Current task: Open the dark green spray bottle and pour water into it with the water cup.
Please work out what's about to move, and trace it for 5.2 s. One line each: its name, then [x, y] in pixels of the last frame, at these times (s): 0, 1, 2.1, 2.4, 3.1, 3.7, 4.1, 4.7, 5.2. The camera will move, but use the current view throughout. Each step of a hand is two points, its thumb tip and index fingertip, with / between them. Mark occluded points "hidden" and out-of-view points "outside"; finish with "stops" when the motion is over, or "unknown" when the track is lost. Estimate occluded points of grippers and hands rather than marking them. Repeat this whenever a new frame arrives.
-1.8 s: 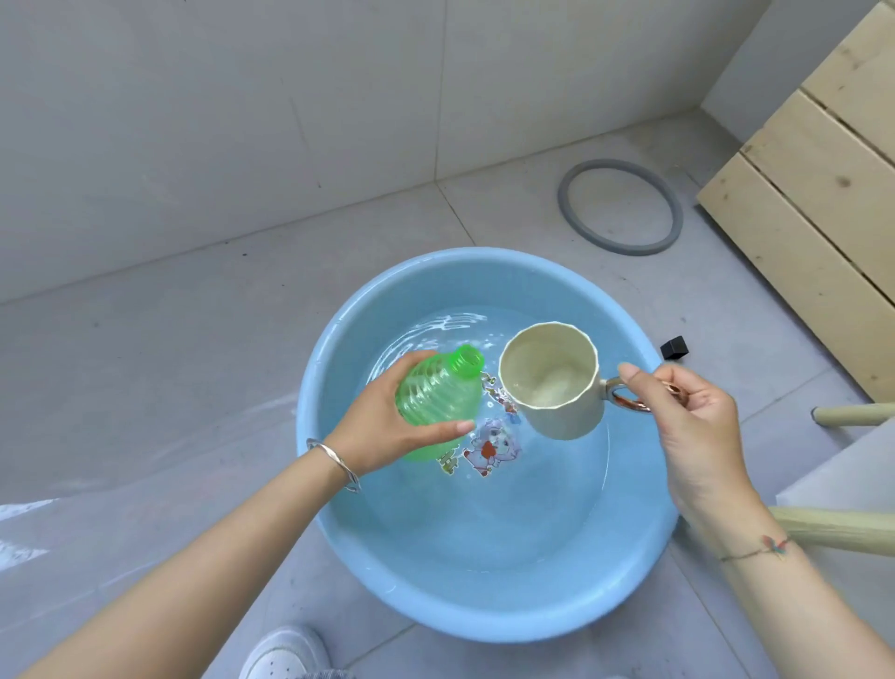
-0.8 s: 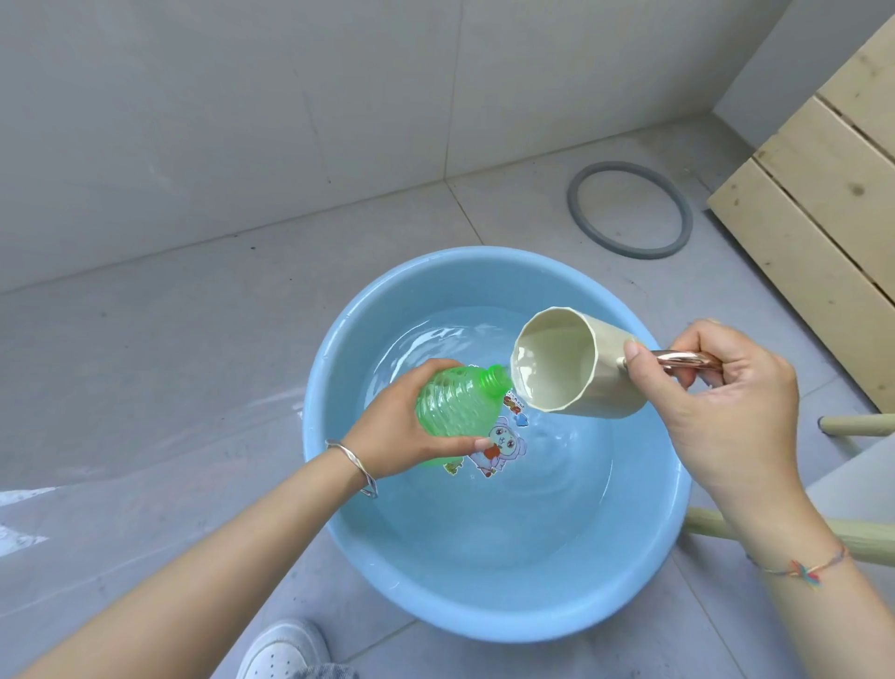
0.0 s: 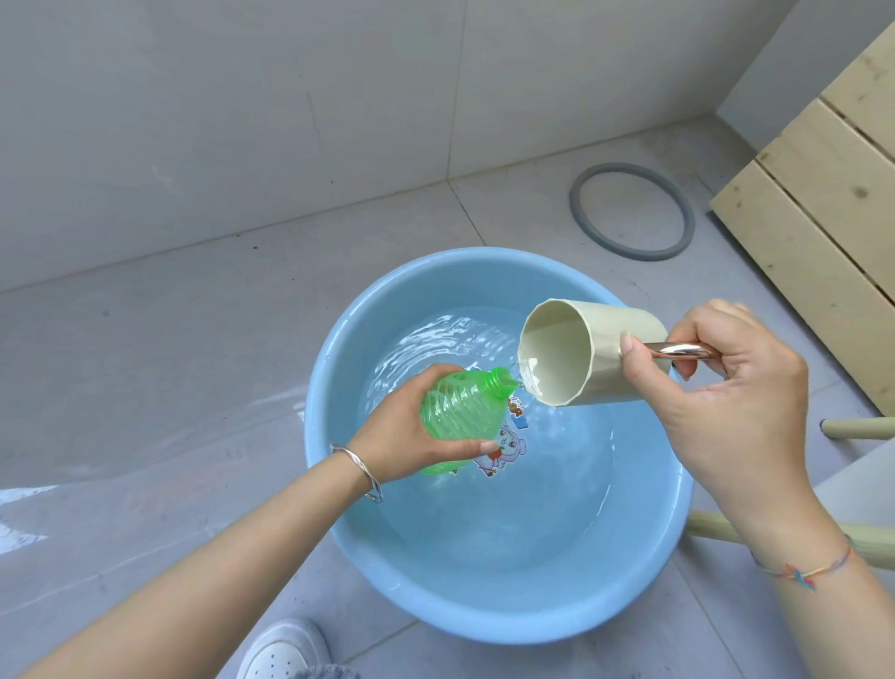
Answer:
cream mug with copper ring handle: [587, 353] [577, 335] [557, 419] [550, 429] [560, 376] [577, 368] [582, 361] [590, 352] [588, 350]
right hand: [630, 338]/[676, 379] [592, 332]/[635, 373] [559, 419]/[590, 429] [553, 423]/[588, 439] [633, 362]/[673, 408] [636, 357]/[679, 403] [636, 354]/[681, 399] [631, 341]/[678, 388] [620, 344]/[663, 387]

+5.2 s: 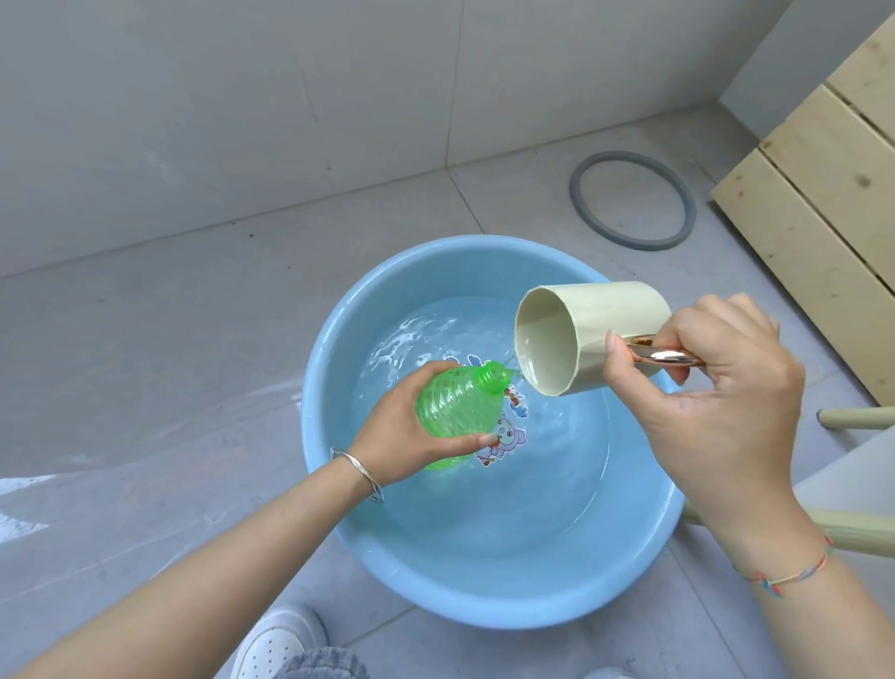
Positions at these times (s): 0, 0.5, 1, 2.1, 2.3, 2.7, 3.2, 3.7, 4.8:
cream mug with copper ring handle: [587, 336] [584, 329] [566, 327] [552, 417] [549, 421] [570, 412] [582, 362] [576, 358] [590, 339]
right hand: [620, 330]/[663, 374] [608, 329]/[654, 376] [580, 342]/[616, 386] [548, 421]/[568, 425] [547, 429]/[565, 430] [602, 393]/[639, 429] [654, 353]/[677, 398] [633, 348]/[674, 394] [619, 335]/[661, 382]

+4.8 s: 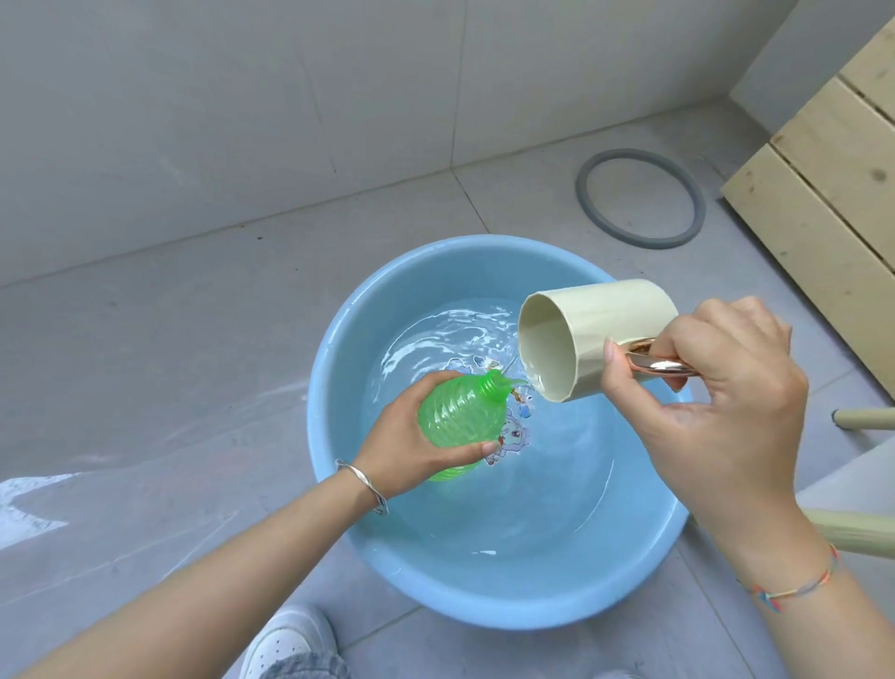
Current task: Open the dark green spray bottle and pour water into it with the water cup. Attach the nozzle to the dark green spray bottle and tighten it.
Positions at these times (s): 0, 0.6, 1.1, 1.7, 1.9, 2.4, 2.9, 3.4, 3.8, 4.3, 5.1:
ribbed dark green spray bottle: [461, 419] [461, 418] [449, 404] [460, 399] [456, 400] [503, 309] hidden hidden hidden hidden hidden
cream mug with copper ring handle: [592, 337] [572, 332] [590, 349] [638, 361] [653, 364] hidden hidden hidden hidden hidden hidden
left hand: [498, 450]/[473, 381] [501, 450]/[468, 382] [485, 427]/[457, 362] [492, 445]/[472, 356] [480, 441]/[464, 353] [560, 352]/[518, 241] unknown
right hand: [621, 333]/[664, 380] [592, 340]/[624, 387] [673, 336]/[699, 379] [707, 361]/[745, 428] [723, 364]/[757, 441] outside unknown

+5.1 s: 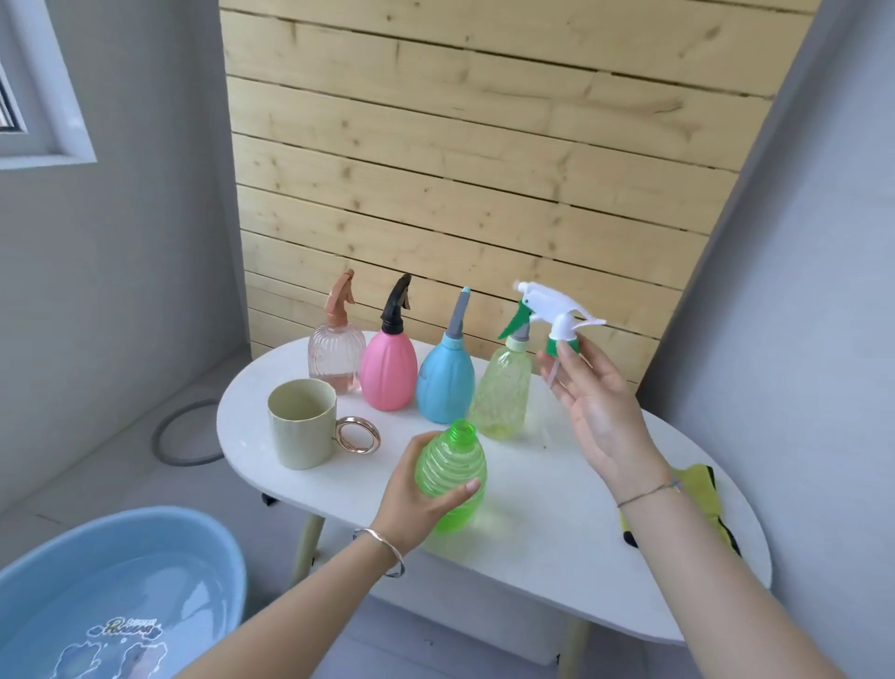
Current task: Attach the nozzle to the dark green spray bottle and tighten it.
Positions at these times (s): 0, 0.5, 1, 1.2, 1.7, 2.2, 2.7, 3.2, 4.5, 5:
white and green spray nozzle: [554, 309] [557, 261] [482, 380] [472, 395] [468, 400] [474, 401] [475, 399] [477, 401] [486, 407] [483, 407]
left hand: [477, 484]/[451, 443] [488, 492]/[453, 447] [489, 491]/[454, 442] [478, 504]/[455, 442] stops
right hand: [559, 347]/[553, 329] [551, 307]/[544, 291] [477, 420]/[474, 392] [465, 436]/[463, 406] [450, 443]/[468, 425] [455, 437]/[461, 419] [452, 435]/[463, 417] [461, 435]/[473, 381] [464, 444]/[463, 406] [461, 443]/[457, 413]

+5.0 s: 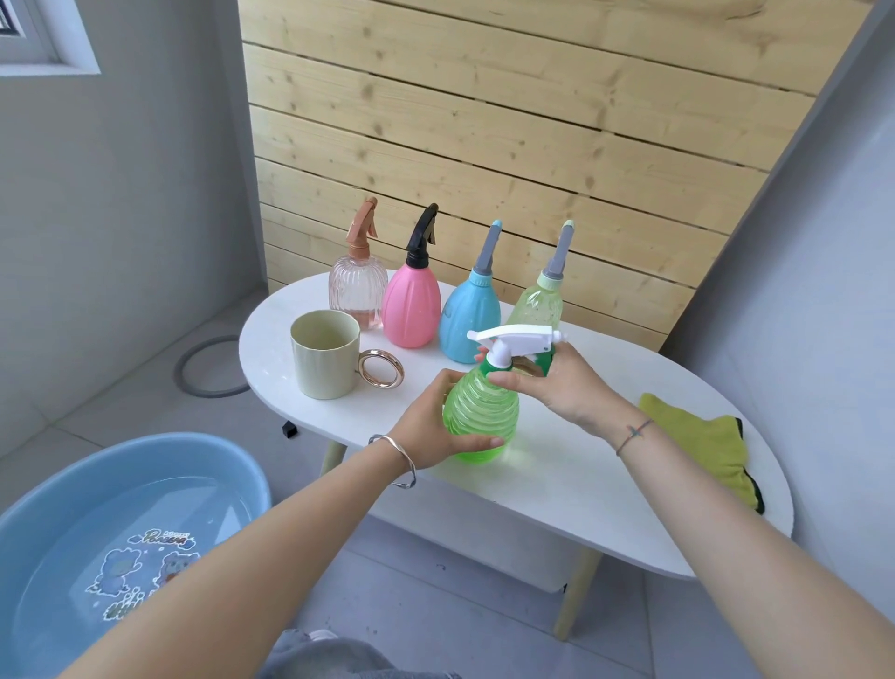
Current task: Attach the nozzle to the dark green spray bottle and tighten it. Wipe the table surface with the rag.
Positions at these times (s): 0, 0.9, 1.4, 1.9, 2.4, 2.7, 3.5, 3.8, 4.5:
ribbed dark green spray bottle: [481, 414] [492, 418] [493, 418] [520, 416] [597, 348] [591, 355] [584, 358] stops
white and green spray nozzle: [515, 343] [528, 346] [532, 348] [560, 344] [636, 273] [624, 287] [616, 291] stops
yellow-green rag with black trim: [703, 447] [703, 447] [703, 447] [703, 447] [703, 447] [703, 447] [698, 447] [705, 473] [624, 491]
left hand: [497, 441]/[475, 387] [511, 441]/[502, 381] [510, 390]/[494, 370] [487, 360]/[513, 389] [553, 339]/[527, 286] [543, 333]/[519, 288] [552, 362]/[528, 325] [626, 456]/[631, 424] [577, 468]/[577, 427]
right hand: [489, 379]/[485, 349] [501, 383]/[496, 354] [524, 367]/[543, 349] [480, 408]/[508, 396] [578, 358]/[585, 326] [577, 367]/[584, 335] [670, 435]/[674, 411] [664, 464]/[670, 432] [595, 470]/[603, 434]

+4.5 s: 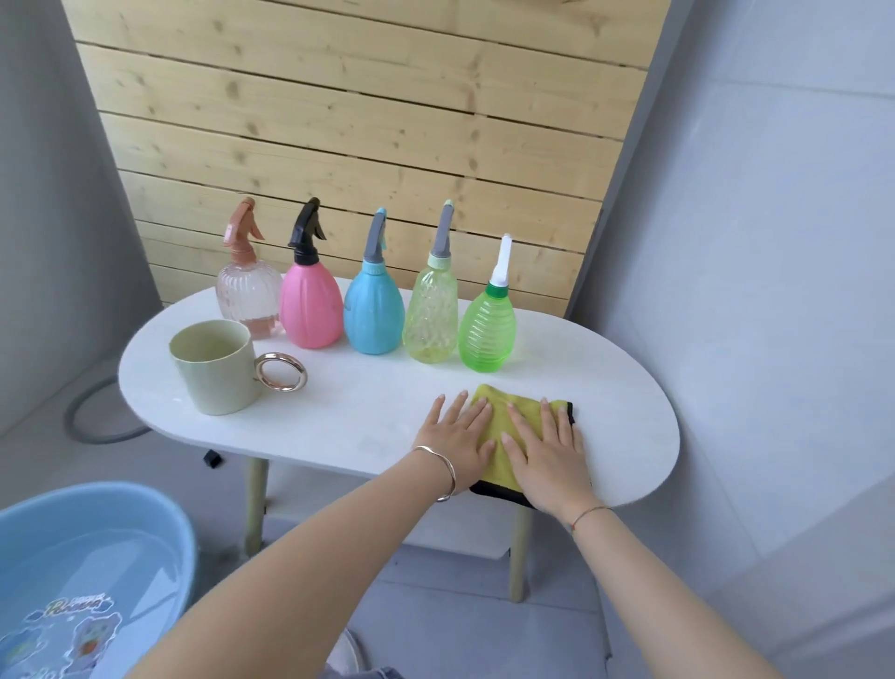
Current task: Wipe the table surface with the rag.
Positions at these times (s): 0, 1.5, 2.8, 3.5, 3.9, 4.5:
cream mug with copper ring handle: [217, 365] [40, 397] outside [141, 325] [181, 336] [186, 342]
yellow-green rag with black trim: [520, 442] [273, 397] [132, 340] [293, 387] [305, 389] [317, 408]
left hand: [490, 433]/[488, 396] [57, 421]/[74, 442] outside/[5, 390] [175, 333]/[186, 344] [229, 336]/[242, 344] [294, 376]/[310, 358]
right hand: [507, 432]/[512, 398] [263, 400]/[285, 363] [124, 350]/[146, 319] [289, 405]/[316, 366] [298, 402]/[324, 366] [315, 404]/[338, 377]

